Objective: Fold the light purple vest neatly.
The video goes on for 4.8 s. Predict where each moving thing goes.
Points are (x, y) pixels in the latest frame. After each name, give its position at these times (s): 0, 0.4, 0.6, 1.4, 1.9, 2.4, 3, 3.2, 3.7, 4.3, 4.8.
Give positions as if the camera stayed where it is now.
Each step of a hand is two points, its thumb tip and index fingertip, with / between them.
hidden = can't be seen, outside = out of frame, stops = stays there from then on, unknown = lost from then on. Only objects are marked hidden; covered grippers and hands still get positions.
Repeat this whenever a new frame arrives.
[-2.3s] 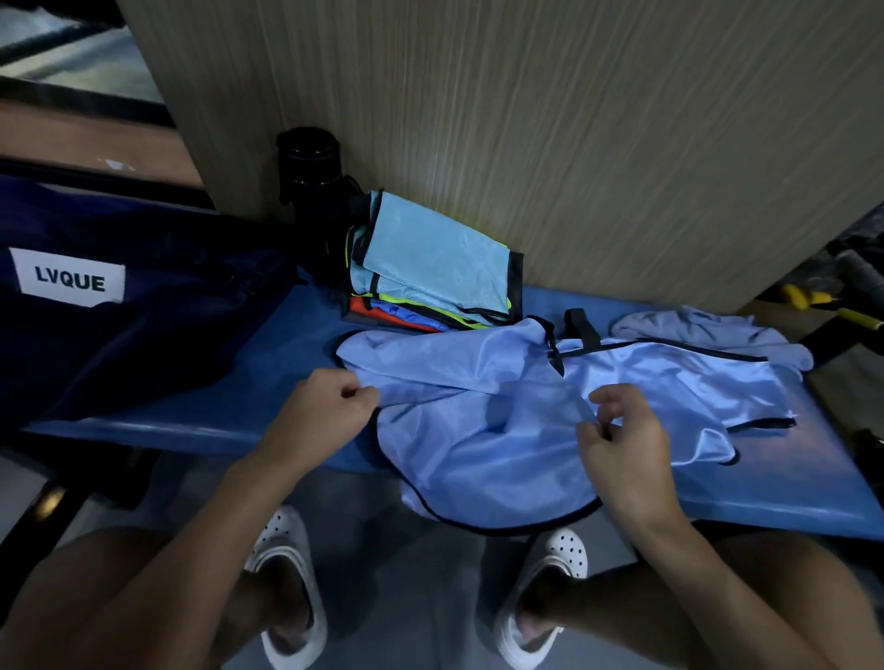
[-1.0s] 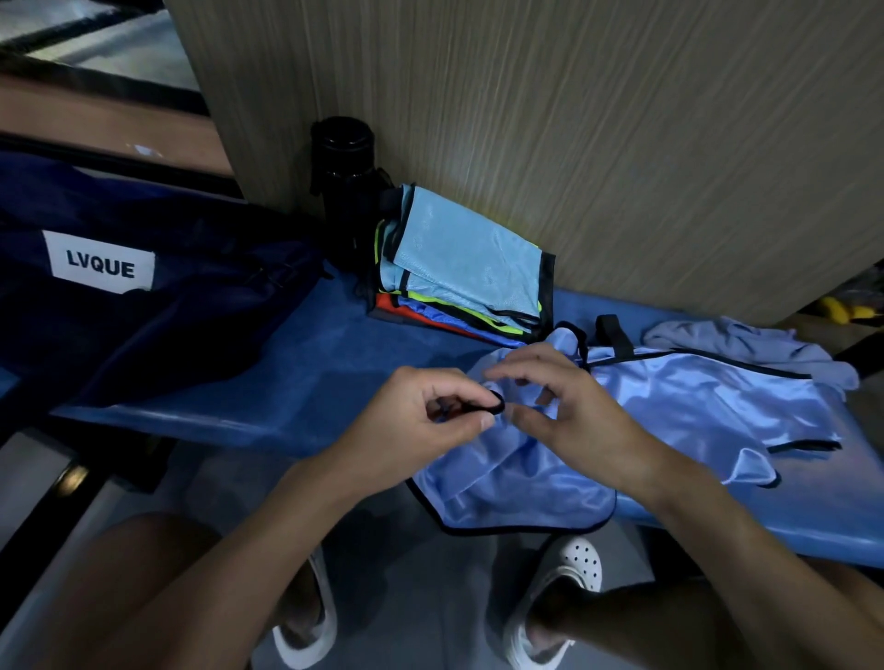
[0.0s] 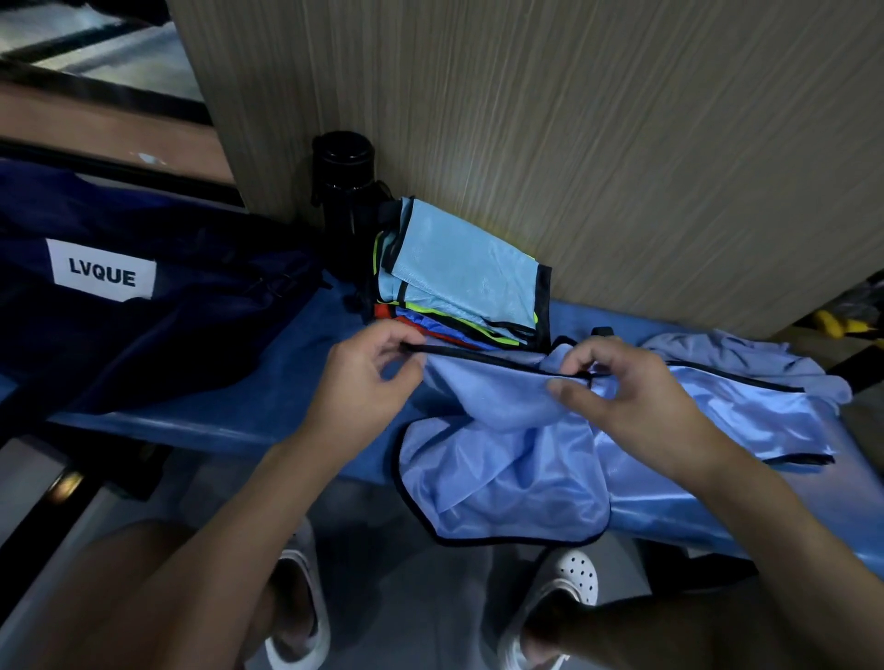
light purple satin vest with black trim: (580, 449) (580, 480) (610, 398) (580, 448) (578, 449) (582, 448) (572, 448) (609, 443) (669, 427) (677, 424) (672, 417)
left hand: (416, 361)/(426, 351) (408, 381)/(408, 390) (426, 385)/(398, 406) (488, 381)/(494, 368) (490, 385)/(493, 378) (493, 387)/(494, 390) (496, 374)/(483, 395) (502, 379)/(487, 402) (503, 385)/(494, 404) (509, 382)/(498, 405) (501, 381)/(504, 352)
right hand: (547, 384)/(562, 386) (535, 450)/(564, 447) (520, 474)/(528, 472) (519, 385)/(533, 384) (496, 382)/(506, 379) (511, 373)/(508, 358) (566, 405)/(575, 392) (584, 486)/(607, 469) (580, 430)/(596, 432) (542, 412)/(534, 407) (516, 391)/(530, 394)

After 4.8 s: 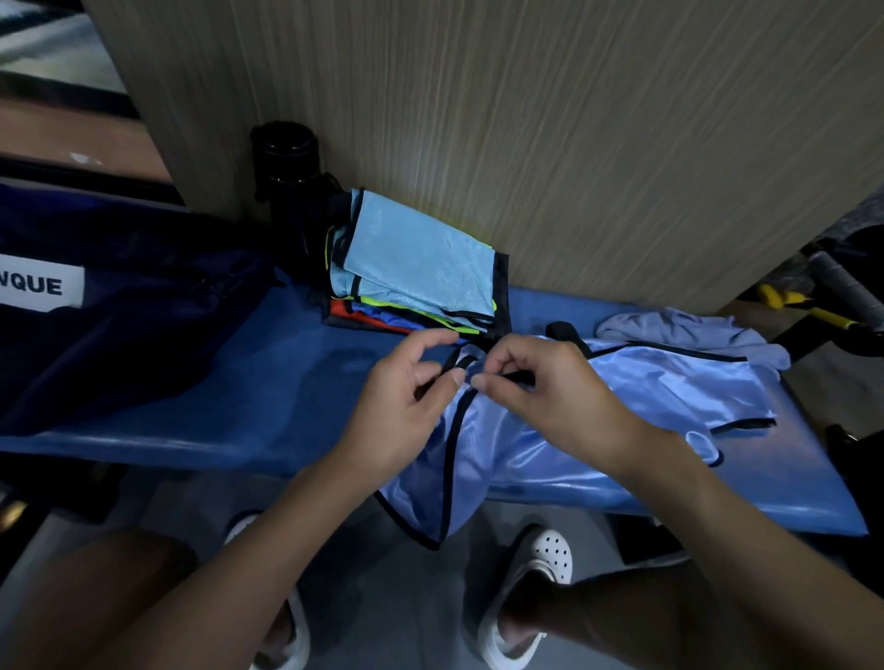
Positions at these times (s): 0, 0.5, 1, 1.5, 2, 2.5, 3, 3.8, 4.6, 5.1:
light purple satin vest with black trim: (622, 394) (628, 390) (622, 389) (540, 437) (541, 434) (519, 422) (516, 429) (529, 411) (473, 415) (469, 418)
left hand: (458, 371)/(459, 341) (463, 378)/(474, 382) (475, 396)/(481, 390) (405, 390)/(389, 392) (395, 356)/(393, 357) (398, 341)/(426, 333) (416, 347)/(416, 354) (290, 316)/(289, 336) (377, 402)/(381, 347) (393, 399)/(389, 349)
right hand: (472, 379)/(486, 381) (483, 376)/(482, 378) (488, 385)/(471, 336) (507, 388)/(500, 384) (520, 387)/(497, 383) (478, 354)/(459, 358) (441, 343)/(446, 334) (442, 430)/(437, 396) (496, 381)/(497, 363) (487, 407)/(497, 379)

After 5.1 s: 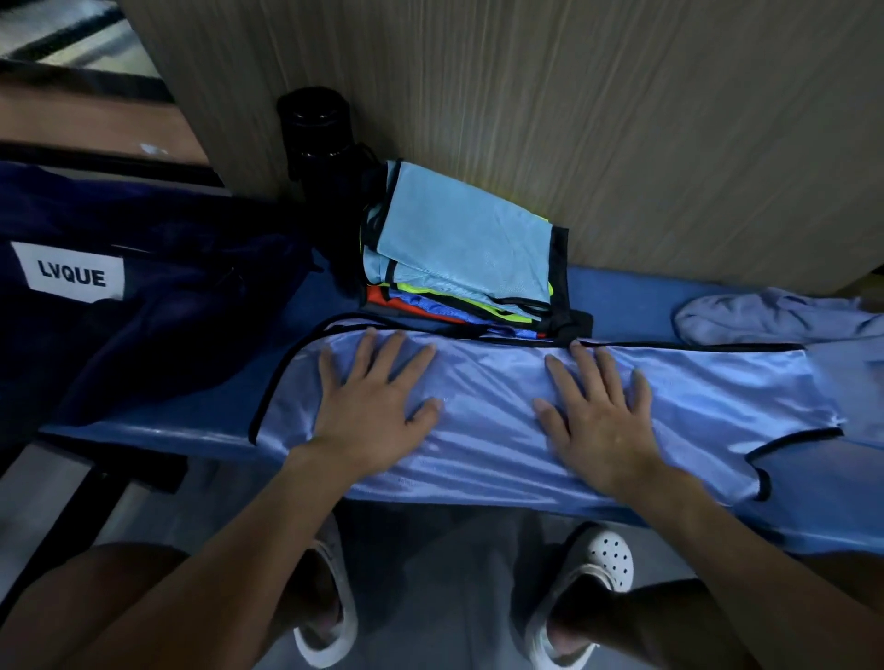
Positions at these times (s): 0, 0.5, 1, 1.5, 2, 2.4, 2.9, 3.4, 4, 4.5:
light purple satin vest with black trim: (518, 419) (552, 417) (630, 432) (553, 399) (631, 432) (641, 420) (600, 422) (517, 422) (546, 441) (532, 457)
left hand: (433, 395)/(429, 339) (480, 416)/(489, 361) (611, 411)/(612, 375) (633, 469)/(662, 416) (781, 365)/(797, 318) (802, 362)/(809, 363) (745, 351)/(738, 352) (615, 371)/(629, 373) (680, 354)/(682, 343) (669, 401)/(669, 385)
right hand: (539, 407)/(551, 373) (584, 408)/(593, 384) (770, 401)/(797, 381) (841, 400)/(833, 409) (809, 404)/(839, 404) (843, 415)/(834, 410) (786, 408)/(801, 400) (658, 442)/(662, 439) (738, 435)/(739, 444) (710, 436)/(694, 403)

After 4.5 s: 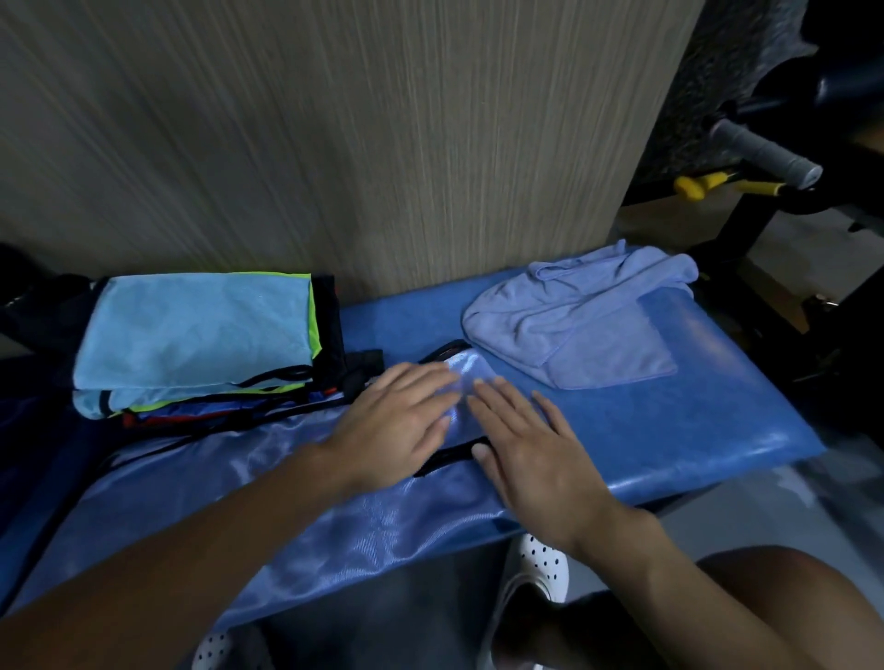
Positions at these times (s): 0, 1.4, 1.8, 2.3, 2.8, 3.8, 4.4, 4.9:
light purple satin vest with black trim: (318, 532) (233, 550) (193, 566) (140, 586) (98, 610) (313, 514) (316, 513) (330, 532)
left hand: (447, 415)/(456, 394) (64, 607)/(38, 631) (65, 573)/(21, 546) (46, 608)/outside outside (279, 540)/(282, 472) (288, 535)/(289, 461) (354, 467)/(369, 416)
right hand: (481, 439)/(477, 405) (128, 471)/(125, 471) (61, 493)/(45, 493) (22, 472)/(9, 482) outside (314, 459)/(310, 428) (330, 503)/(334, 449) (454, 422)/(482, 399)

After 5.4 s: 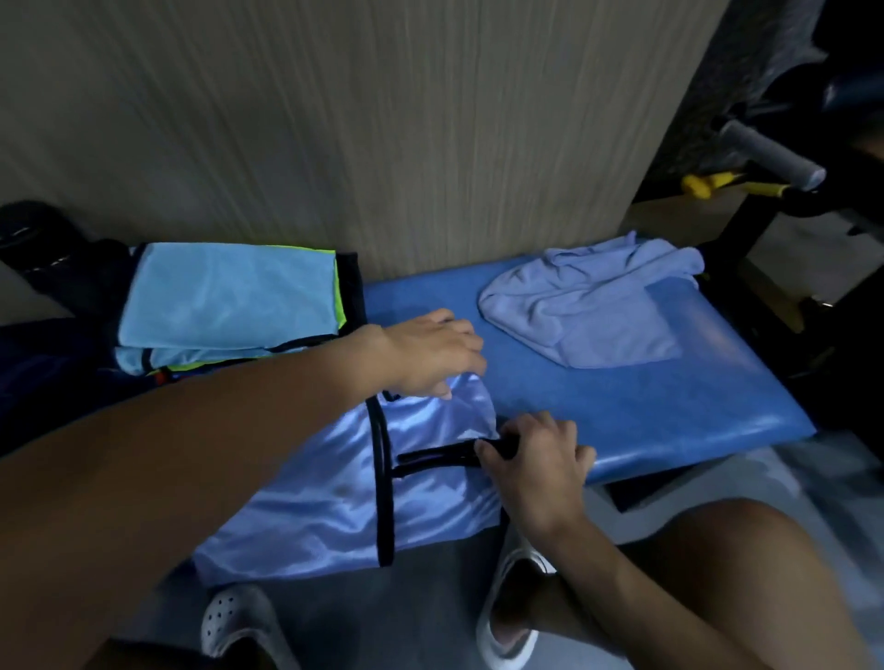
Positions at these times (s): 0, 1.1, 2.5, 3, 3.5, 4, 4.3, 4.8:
light purple satin vest with black trim: (359, 483) (406, 420) (432, 420) (419, 436) (467, 431) (476, 430) (490, 432) (493, 434)
left hand: (451, 395)/(480, 372) (343, 358)/(349, 372) (376, 451)/(364, 435) (353, 434)/(330, 441) (403, 434)/(379, 444) (405, 357)/(423, 351) (416, 370)/(437, 365) (394, 370)/(441, 369)
right hand: (478, 433)/(499, 440) (471, 449)/(452, 435) (503, 446)/(483, 418) (458, 462)/(473, 471) (521, 395)/(540, 349) (548, 391)/(546, 380) (560, 386)/(559, 360) (560, 382)/(564, 350)

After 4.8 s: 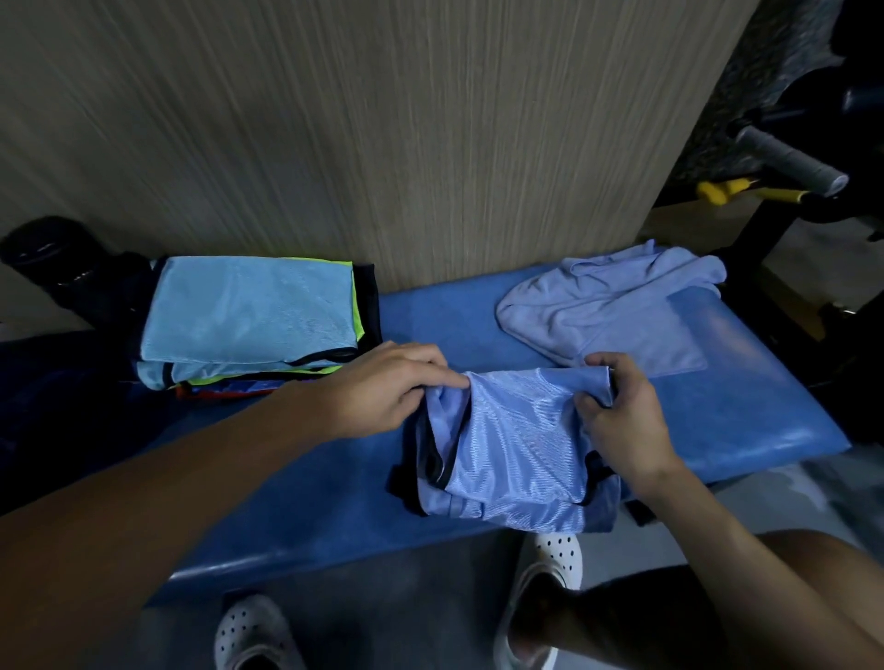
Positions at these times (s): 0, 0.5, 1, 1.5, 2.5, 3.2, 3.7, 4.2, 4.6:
light purple satin vest with black trim: (517, 449) (516, 451) (509, 453) (507, 453) (501, 443) (503, 451) (488, 455) (494, 455) (500, 443)
left hand: (414, 383)/(462, 382) (478, 414)/(452, 395) (442, 397)/(425, 414) (458, 371)/(431, 379) (432, 358)/(427, 349) (440, 481)/(461, 421) (461, 410)/(464, 355) (453, 441)/(435, 410) (444, 428)/(433, 373)
right hand: (584, 395)/(588, 362) (583, 378)/(583, 369) (594, 392)/(588, 381) (590, 400)/(584, 389) (571, 396)/(584, 359) (535, 533)/(540, 504) (535, 439)/(580, 373) (556, 423)/(581, 416) (569, 408)/(605, 357)

